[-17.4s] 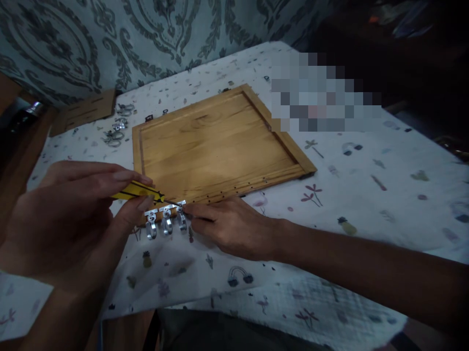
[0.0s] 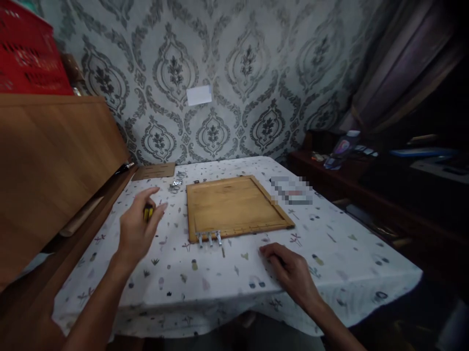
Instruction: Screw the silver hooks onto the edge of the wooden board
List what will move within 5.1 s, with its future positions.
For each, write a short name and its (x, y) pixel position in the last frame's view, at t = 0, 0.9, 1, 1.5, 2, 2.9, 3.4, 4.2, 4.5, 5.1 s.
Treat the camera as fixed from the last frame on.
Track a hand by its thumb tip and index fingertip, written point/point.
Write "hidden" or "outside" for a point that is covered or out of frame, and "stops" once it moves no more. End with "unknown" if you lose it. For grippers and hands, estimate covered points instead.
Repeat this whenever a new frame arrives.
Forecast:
yellow and black screwdriver: (148, 212) hidden hidden hidden hidden (192, 261) (196, 289) (196, 234) (198, 225) (211, 219)
silver metal hook: hidden hidden hidden hidden hidden (217, 270) (228, 258) (244, 241) (233, 235) (230, 233)
right hand: (271, 253)/(266, 258) (274, 250)/(268, 255) (274, 250)/(268, 255) (273, 250)/(267, 255) (273, 251)/(268, 256) (245, 283)/(237, 253) (239, 324)/(224, 315) (247, 243)/(244, 240) (236, 238)/(233, 235) (233, 239)/(228, 237)

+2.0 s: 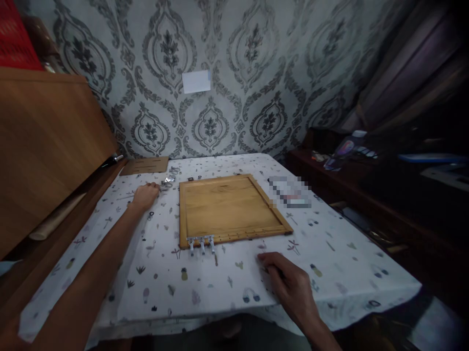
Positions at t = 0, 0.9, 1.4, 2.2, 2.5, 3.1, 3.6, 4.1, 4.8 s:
yellow and black screwdriver: hidden (179, 279) (182, 310) (185, 245) (189, 232) (204, 224) (213, 224) (216, 223) (217, 225)
silver metal hook: hidden (207, 289) (220, 274) (239, 253) (227, 243) (224, 241) stops
right hand: (270, 262)/(263, 267) (239, 310)/(231, 273) outside/(213, 350) (242, 256)/(239, 252) (230, 248)/(227, 244) (226, 248)/(221, 244) stops

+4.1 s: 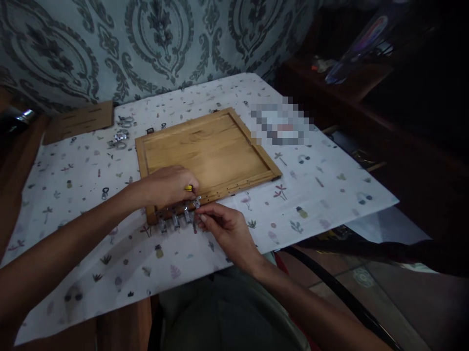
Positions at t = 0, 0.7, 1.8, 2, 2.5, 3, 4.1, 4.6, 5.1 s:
yellow and black screwdriver: (188, 187) (190, 188) (184, 189) (184, 189) (185, 190) (187, 191) (187, 192) (160, 204) (118, 224)
right hand: (202, 217)/(194, 215) (202, 217)/(193, 216) (205, 218)/(193, 217) (206, 218)/(193, 217) (207, 220)/(194, 217) (223, 215)/(206, 208) (218, 213)/(202, 204) (216, 213)/(201, 204) (221, 214)/(203, 205)

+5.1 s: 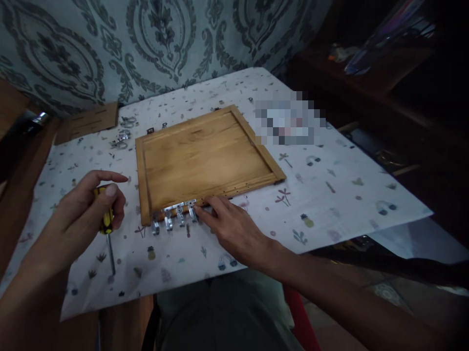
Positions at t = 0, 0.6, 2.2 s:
yellow and black screwdriver: (107, 224) (132, 210) (132, 210)
left hand: (116, 184)/(123, 183) (129, 184)/(130, 183) (161, 182)/(159, 175)

